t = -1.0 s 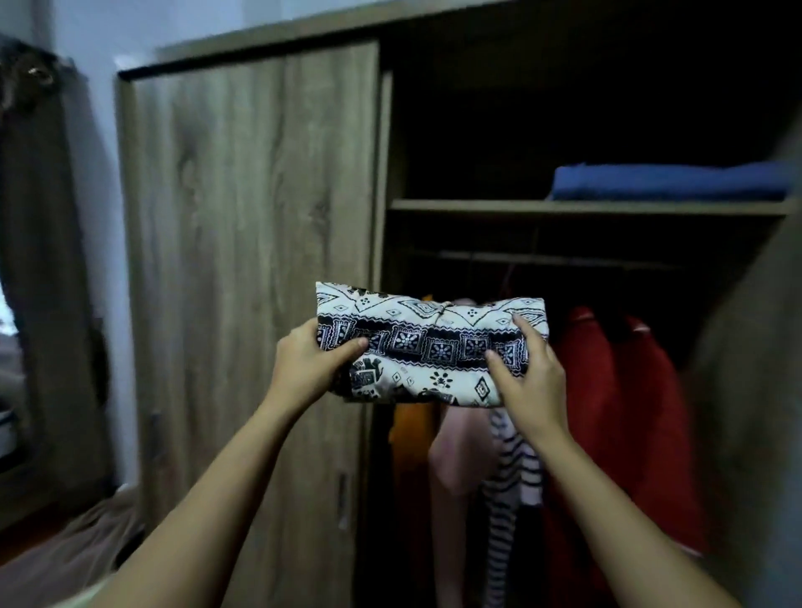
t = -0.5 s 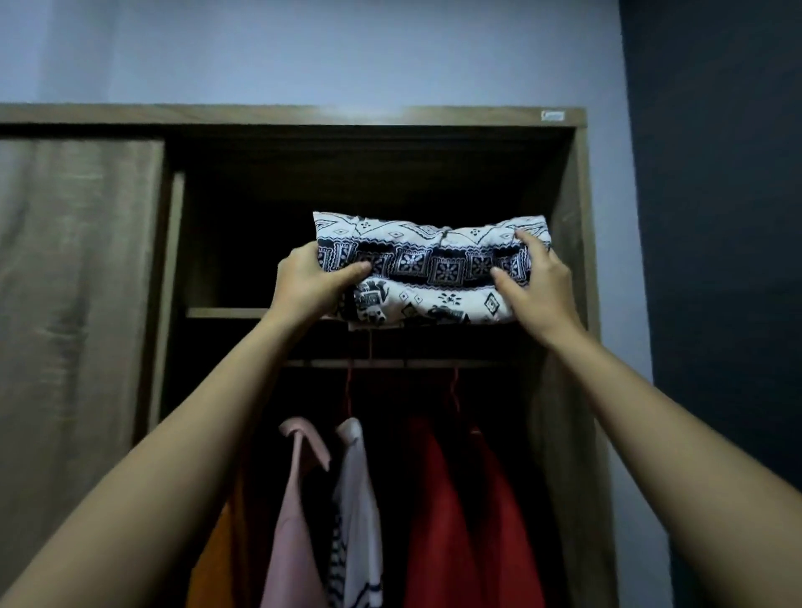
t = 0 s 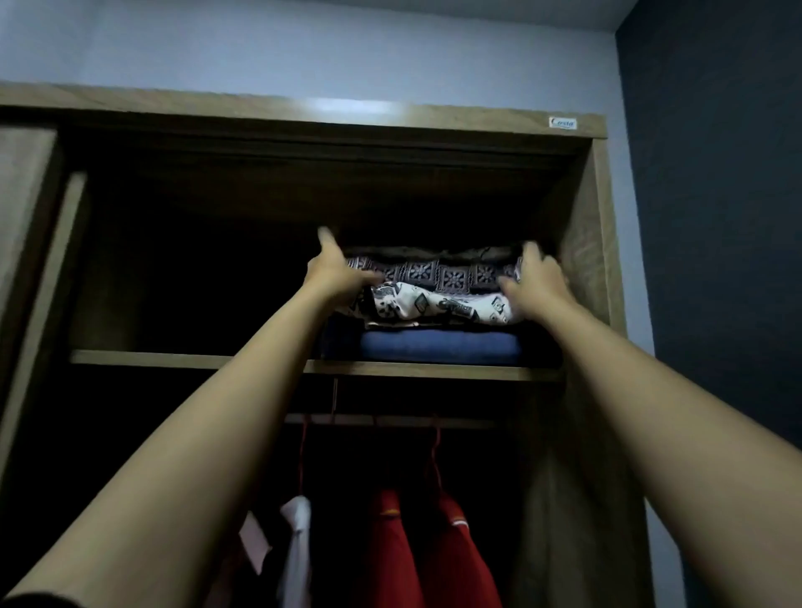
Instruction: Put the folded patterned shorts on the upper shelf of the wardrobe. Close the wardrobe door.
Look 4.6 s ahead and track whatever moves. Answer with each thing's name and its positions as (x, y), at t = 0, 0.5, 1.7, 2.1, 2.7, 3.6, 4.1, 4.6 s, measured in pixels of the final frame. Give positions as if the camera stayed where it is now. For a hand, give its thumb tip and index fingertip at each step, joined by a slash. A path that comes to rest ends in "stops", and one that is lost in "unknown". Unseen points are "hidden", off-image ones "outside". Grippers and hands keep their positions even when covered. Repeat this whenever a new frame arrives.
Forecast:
folded black-and-white patterned shorts: (435, 286) (432, 305) (430, 308) (440, 315) (444, 318) hidden hidden hidden
wooden sliding wardrobe door: (19, 219) (19, 219) (19, 219) (19, 219) (19, 219) (19, 219) outside outside
left hand: (379, 274)/(334, 241) (423, 288)/(411, 277) (419, 241)/(418, 240) (427, 302)/(392, 306) (425, 273)/(404, 273) outside outside outside
right hand: (500, 286)/(520, 262) (450, 290)/(456, 269) (458, 270)/(466, 266) (451, 303)/(466, 314) (474, 299)/(488, 304) outside outside outside

